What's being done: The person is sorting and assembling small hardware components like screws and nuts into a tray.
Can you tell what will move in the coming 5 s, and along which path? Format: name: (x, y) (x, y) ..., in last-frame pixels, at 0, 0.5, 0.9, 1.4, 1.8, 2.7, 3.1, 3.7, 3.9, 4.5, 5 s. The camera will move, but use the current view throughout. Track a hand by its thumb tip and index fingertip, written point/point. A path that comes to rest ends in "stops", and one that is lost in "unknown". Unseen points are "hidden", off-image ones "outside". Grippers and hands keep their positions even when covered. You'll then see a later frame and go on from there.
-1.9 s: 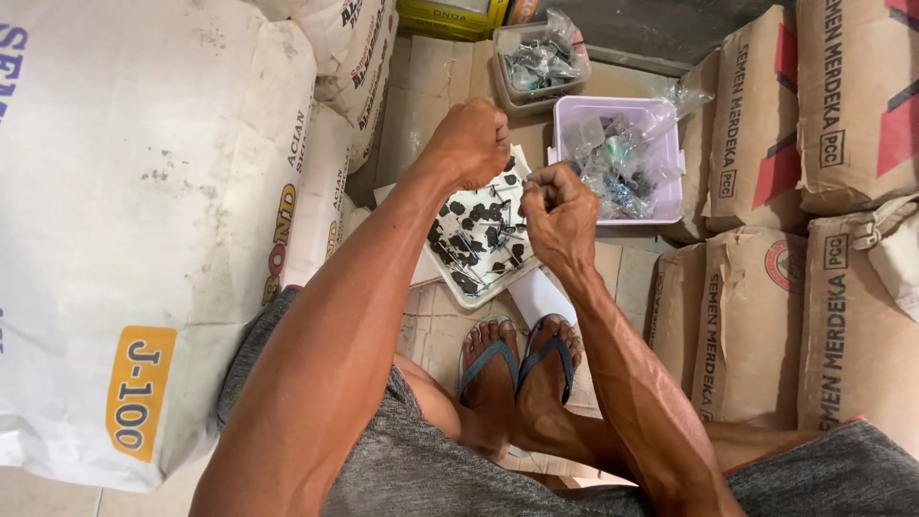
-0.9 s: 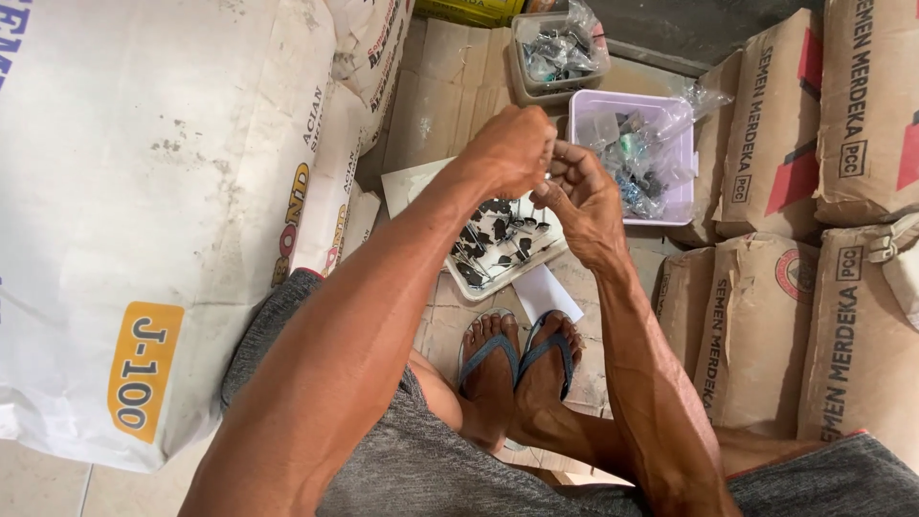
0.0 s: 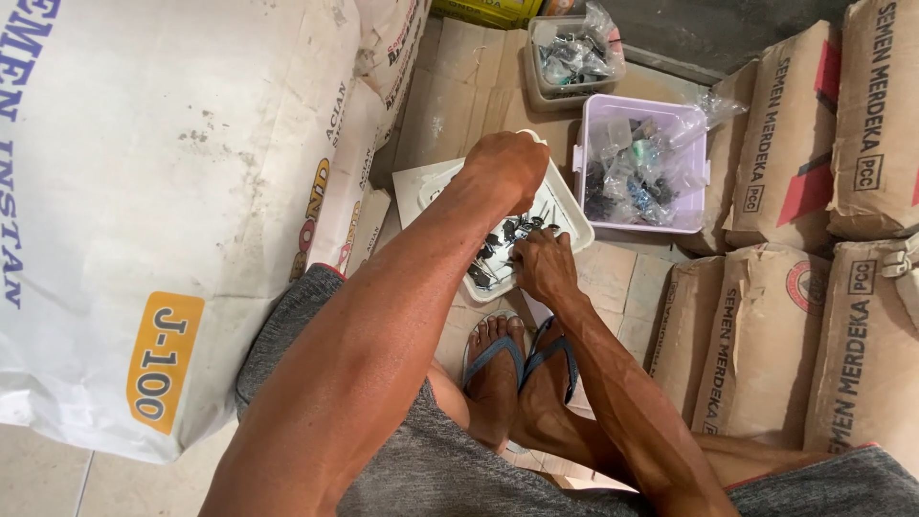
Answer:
small black-headed screw: hidden hidden (538, 211) (567, 159) (563, 162) (567, 160) hidden hidden hidden hidden hidden
left hand: (513, 191)/(528, 181) (509, 193)/(524, 186) (524, 192)/(527, 187) (550, 156)/(564, 159) (552, 152)/(567, 153) (560, 159)/(569, 162) (563, 182)/(564, 169) (518, 192)/(528, 182) stops
right hand: (519, 262)/(518, 261) (514, 259)/(513, 255) (537, 208)/(528, 215) (569, 170)/(566, 167) (559, 175)/(565, 176) (568, 173)/(575, 162) (557, 176)/(562, 172) (534, 250)/(535, 246) (505, 267)/(504, 263) (502, 266)/(499, 256) (493, 270)/(491, 266)

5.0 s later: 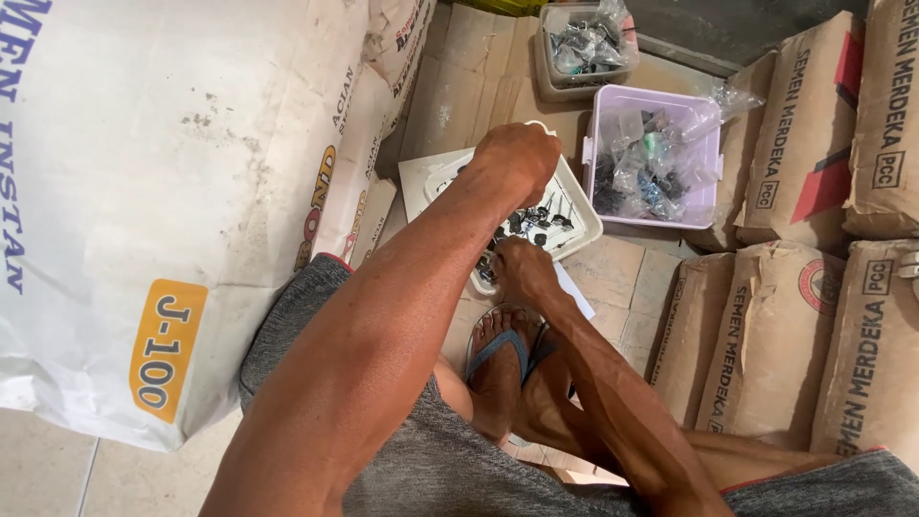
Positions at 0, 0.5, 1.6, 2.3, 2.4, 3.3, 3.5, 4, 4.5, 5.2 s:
left hand: (525, 183)/(536, 174) (561, 160)/(574, 157) (587, 168)/(580, 149) (569, 190)/(569, 172) (549, 191)/(554, 178) (522, 188)/(537, 179) (522, 185)/(538, 179) (524, 191)/(537, 183) (531, 169)/(533, 165) (569, 135)/(576, 143)
right hand: (499, 263)/(497, 259) (578, 164)/(581, 174) (584, 164)/(580, 168) (563, 179)/(569, 169) (547, 193)/(557, 190) (535, 248)/(538, 247) (529, 247)/(534, 245) (501, 231)/(506, 232) (535, 205)/(530, 212) (563, 175)/(567, 176)

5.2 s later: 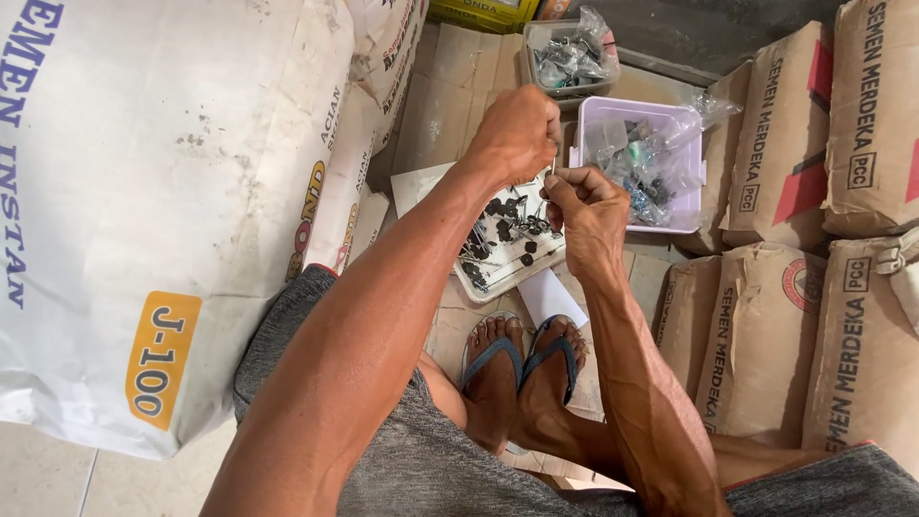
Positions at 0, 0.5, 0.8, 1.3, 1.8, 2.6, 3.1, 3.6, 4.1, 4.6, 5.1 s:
left hand: (553, 143)/(559, 150) (559, 181)/(568, 169) (555, 169)/(560, 158) (524, 209)/(535, 195) (511, 188)/(522, 180) (512, 188)/(524, 181) (517, 185)/(523, 180) (533, 175)/(523, 170) (561, 146)/(561, 163) (526, 204)/(535, 195) (543, 168)/(546, 182)
right hand: (547, 180)/(551, 182) (562, 186)/(561, 180) (555, 181)/(566, 152) (525, 224)/(533, 223) (495, 267)/(494, 259) (518, 239)/(513, 221) (499, 211)/(499, 206) (524, 195)/(522, 200) (571, 158)/(573, 151) (556, 239)/(558, 233) (581, 184)/(573, 171)

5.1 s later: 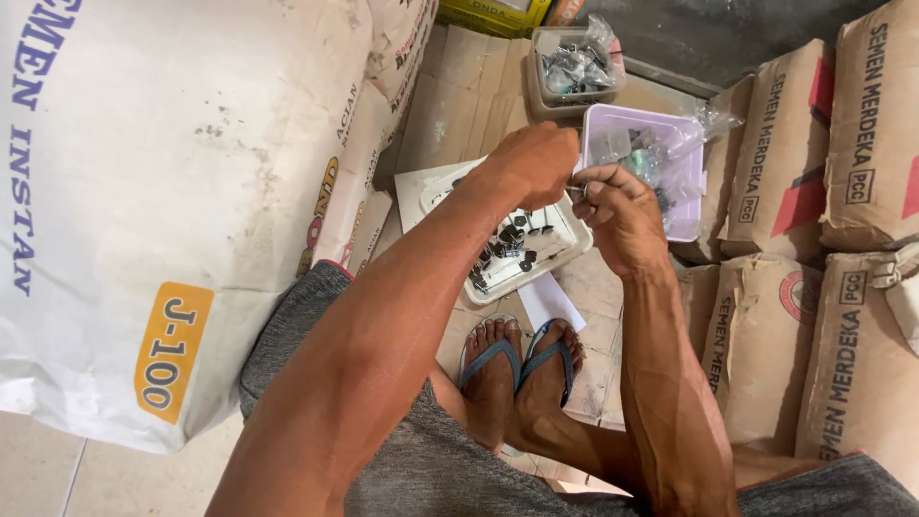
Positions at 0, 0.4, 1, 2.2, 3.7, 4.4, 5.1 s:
left hand: (551, 171)/(553, 184) (552, 182)/(550, 181) (555, 187)/(552, 186) (561, 174)/(559, 177) (595, 194)/(569, 186) (505, 237)/(501, 229) (543, 202)/(537, 204)
right hand: (589, 188)/(581, 175) (578, 187)/(579, 176) (568, 195)/(572, 185) (599, 192)/(597, 179) (588, 194)/(588, 186) (543, 245)/(539, 231) (597, 203)/(591, 183)

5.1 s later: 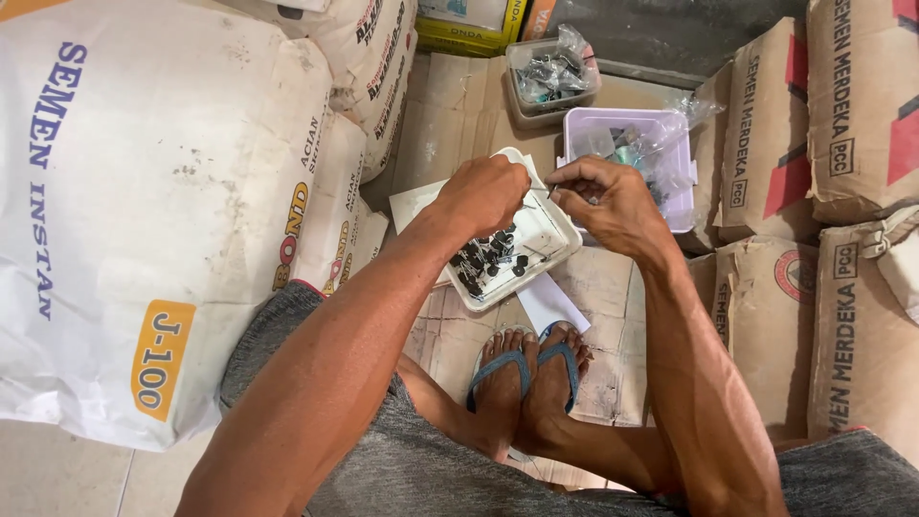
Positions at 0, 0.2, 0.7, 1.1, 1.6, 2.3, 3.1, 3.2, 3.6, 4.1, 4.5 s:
small black-headed screw: hidden hidden hidden hidden hidden hidden (525, 231) (531, 239) (527, 239) (547, 181) (530, 196)
left hand: (511, 203)/(508, 205) (530, 184)/(526, 166) (515, 206)/(517, 210) (546, 196)/(545, 193) (503, 231)/(501, 218) (484, 248)/(493, 242) (487, 232)/(494, 228) (485, 235)/(492, 232) (490, 234)/(496, 228) (524, 187)/(524, 200) (520, 200)/(519, 213)
right hand: (556, 197)/(548, 179) (560, 193)/(556, 173) (544, 204)/(542, 189) (531, 196)/(539, 182) (546, 233)/(539, 227) (520, 258)/(509, 250) (531, 235)/(529, 234) (541, 239)/(539, 239) (536, 237)/(529, 237) (566, 181)/(563, 166) (535, 209)/(538, 189)

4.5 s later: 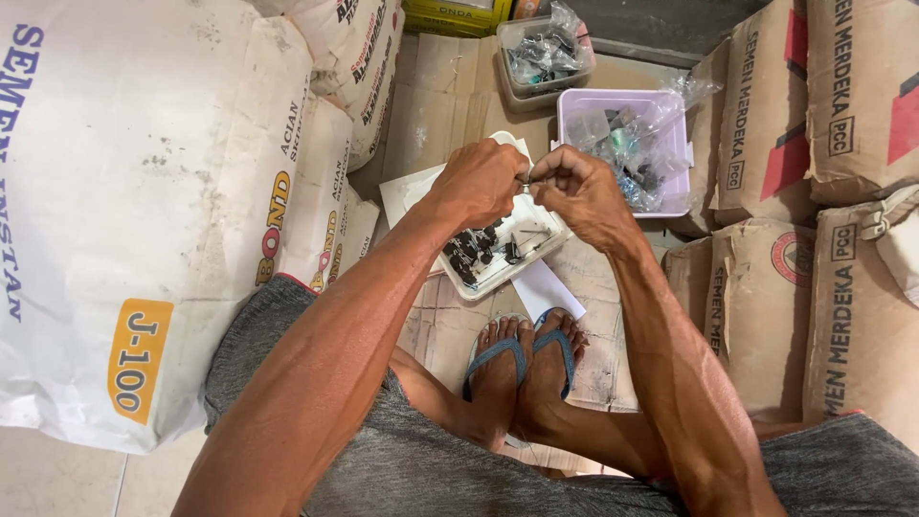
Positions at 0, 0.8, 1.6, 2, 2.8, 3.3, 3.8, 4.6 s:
small black-headed screw: hidden hidden hidden (549, 171) (540, 172) (535, 153) (512, 174) hidden
left hand: (514, 185)/(513, 197) (509, 226)/(505, 217) (482, 224)/(485, 221) (518, 182)/(519, 186) (501, 188)/(504, 185) (530, 161)/(531, 152) (512, 176)/(506, 175) (481, 210)/(492, 202)
right hand: (529, 194)/(532, 173) (525, 227)/(525, 217) (506, 250)/(505, 250) (572, 178)/(560, 158) (538, 187)/(542, 166) (543, 164)/(553, 149) (535, 193)/(537, 180) (485, 266)/(475, 252)

